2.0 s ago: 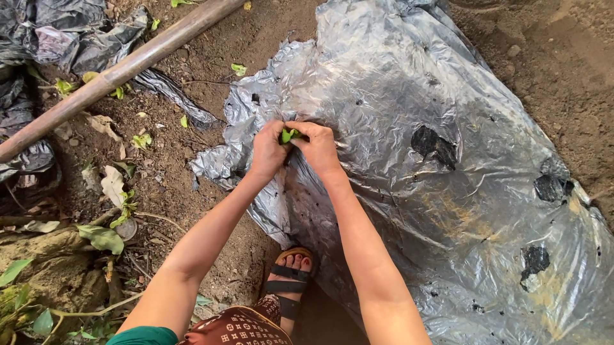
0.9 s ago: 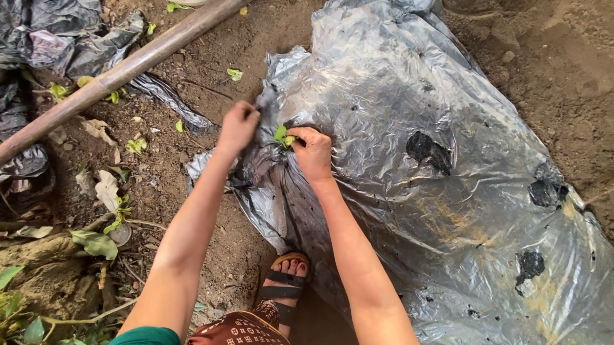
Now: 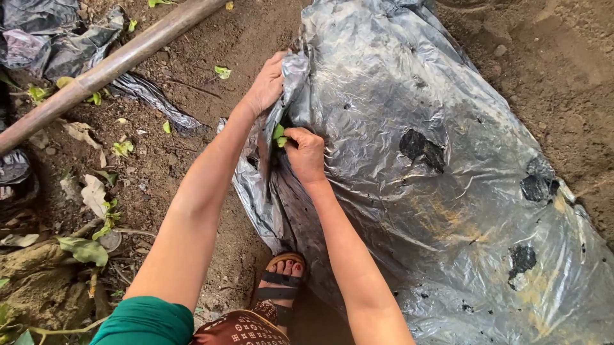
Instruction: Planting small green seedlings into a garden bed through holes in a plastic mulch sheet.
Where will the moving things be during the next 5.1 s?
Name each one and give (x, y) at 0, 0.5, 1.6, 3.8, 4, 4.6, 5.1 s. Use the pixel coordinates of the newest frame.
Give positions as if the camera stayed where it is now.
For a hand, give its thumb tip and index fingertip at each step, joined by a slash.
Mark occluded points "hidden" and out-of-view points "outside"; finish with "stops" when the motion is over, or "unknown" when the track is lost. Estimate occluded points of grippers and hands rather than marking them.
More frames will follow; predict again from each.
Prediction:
silver plastic mulch sheet: (413, 177) (413, 178) (411, 178) (440, 236) stops
green seedling: (280, 136) (275, 134) (278, 140) hidden (262, 151) stops
long-leaved green seedling: hidden hidden hidden outside outside (505, 298) (354, 63)
left hand: (293, 67)/(307, 64) (248, 130)/(255, 119) (241, 130)/(241, 133) (312, 182)/(339, 173) (352, 218)/(375, 205) (333, 54)/(345, 58) (311, 101)/(327, 100)
right hand: (290, 143)/(280, 134) (286, 141)/(279, 131) (290, 143)/(280, 139) outside outside (490, 298)/(488, 285) (347, 78)/(341, 74)

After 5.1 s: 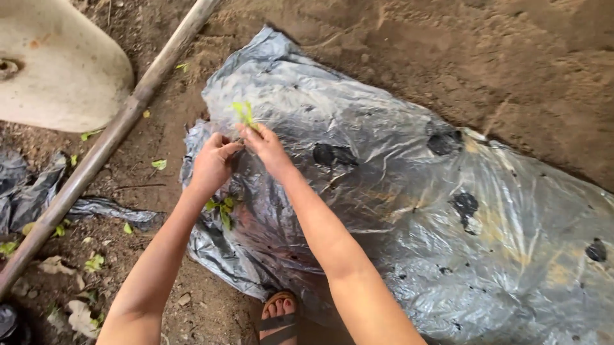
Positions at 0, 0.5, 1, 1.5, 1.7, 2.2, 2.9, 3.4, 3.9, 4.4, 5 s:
long-leaved green seedling: (245, 115) (245, 108) (242, 109) (242, 111) (242, 110) (241, 114) (253, 122) (234, 132) (235, 142) (239, 137) (231, 136)
left hand: (230, 155)/(242, 149) (234, 146)/(242, 141) (234, 150)/(242, 144) (232, 148)/(240, 147) (231, 149)/(241, 146) (240, 146)/(242, 149) (218, 138)/(225, 130) (228, 137)/(233, 135) (223, 138)/(228, 131) (237, 146)/(237, 135) (219, 119)/(206, 116)
right hand: (244, 127)/(241, 126) (244, 122)/(247, 113) (242, 121)/(239, 115) (242, 122)/(239, 115) (242, 121)/(240, 113) (241, 126)/(238, 124) (240, 130)/(245, 123) (245, 130)/(242, 129) (245, 138)/(235, 136) (241, 150)/(243, 135) (238, 141)/(237, 131)

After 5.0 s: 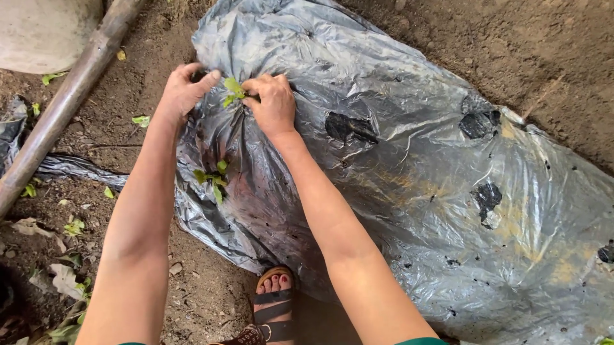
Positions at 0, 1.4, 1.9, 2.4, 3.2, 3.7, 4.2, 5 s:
long-leaved green seedling: (234, 92) (250, 97) stops
small green seedling: hidden hidden outside outside (451, 224) (448, 211) (394, 64) (309, 9)
small green seedling: hidden hidden hidden outside (438, 257) (438, 257) hidden hidden
yellow-green seedling: hidden hidden hidden outside (401, 254) stops
left hand: (221, 71)/(204, 63) (220, 90)/(237, 59) unknown
right hand: (244, 100)/(242, 87) (269, 139)/(283, 107) (525, 329)/(532, 338) outside (467, 280)/(471, 279) (448, 223)/(451, 219) (369, 76)/(357, 72) (300, 23)/(298, 21)

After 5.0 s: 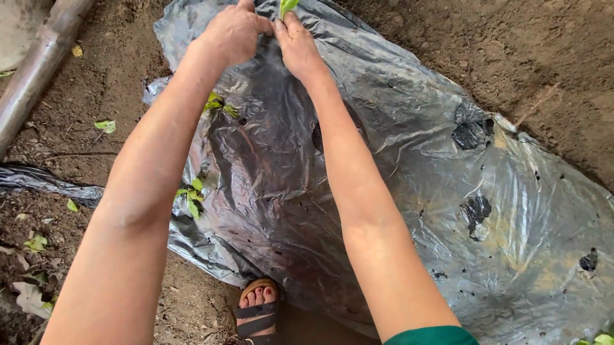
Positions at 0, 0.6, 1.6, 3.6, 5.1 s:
small green seedling: (288, 7) (277, 17) (269, 10) (247, 24) (247, 24)
left hand: (247, 35)/(276, 28) (254, 39)/(269, 31) (269, 27)/(262, 20) (234, 36)/(248, 1) (224, 32)/(241, 5)
right hand: (277, 23)/(275, 19) (273, 25)/(274, 11) (274, 34)/(273, 20) (289, 27)/outside (272, 23)/(283, 32)

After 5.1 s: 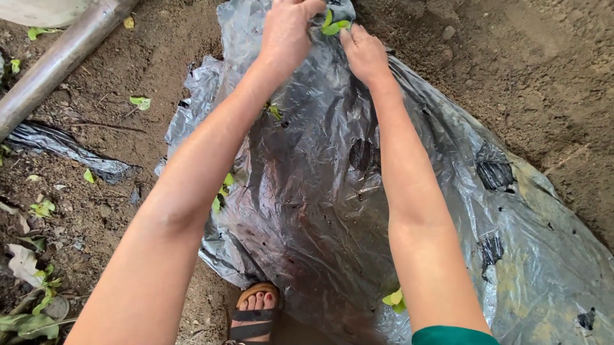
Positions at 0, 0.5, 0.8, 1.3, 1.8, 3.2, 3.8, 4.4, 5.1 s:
small green seedling: hidden hidden hidden (418, 313) (434, 320) (313, 230) (310, 227) (311, 220) (311, 219)
left hand: (296, 32)/(321, 10) (316, 42)/(319, 22) (313, 41)/(317, 31) (344, 201)/(364, 168) (333, 293)/(350, 282) (296, 265)/(299, 249) (301, 266)/(301, 246) (298, 267)/(303, 250) (304, 264)/(302, 251)
right hand: (344, 33)/(349, 43) (337, 47)/(354, 25) (335, 47)/(332, 35) (401, 219)/(427, 195) (447, 305)/(435, 300) (304, 241)/(302, 235) (306, 240)/(304, 233) (302, 236)/(303, 228) (305, 237)/(306, 228)

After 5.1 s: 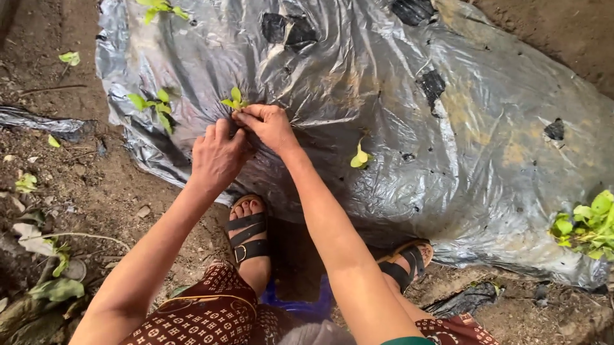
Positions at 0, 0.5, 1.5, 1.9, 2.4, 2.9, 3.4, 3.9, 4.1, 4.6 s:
small green seedling: (234, 101) (233, 103) (230, 105) (230, 107) (231, 105) (235, 116) (239, 126) (238, 133) stops
left hand: (249, 150)/(238, 134) (251, 155)/(238, 136) (233, 152)/(234, 140) (233, 146)/(233, 140) (238, 154)/(235, 137) (230, 123)/(230, 117) (235, 131)/(235, 127) (235, 139)/(233, 123) (234, 140)/(225, 115) (231, 137)/(233, 111)
right hand: (233, 116)/(234, 111) (235, 117)/(234, 114) (236, 118)/(234, 114) (234, 118)/(234, 114) (235, 117)/(236, 113) (239, 129)/(239, 117) (249, 156)/(251, 140) (248, 149)/(253, 122) (248, 145)/(251, 121) (248, 147)/(253, 110)

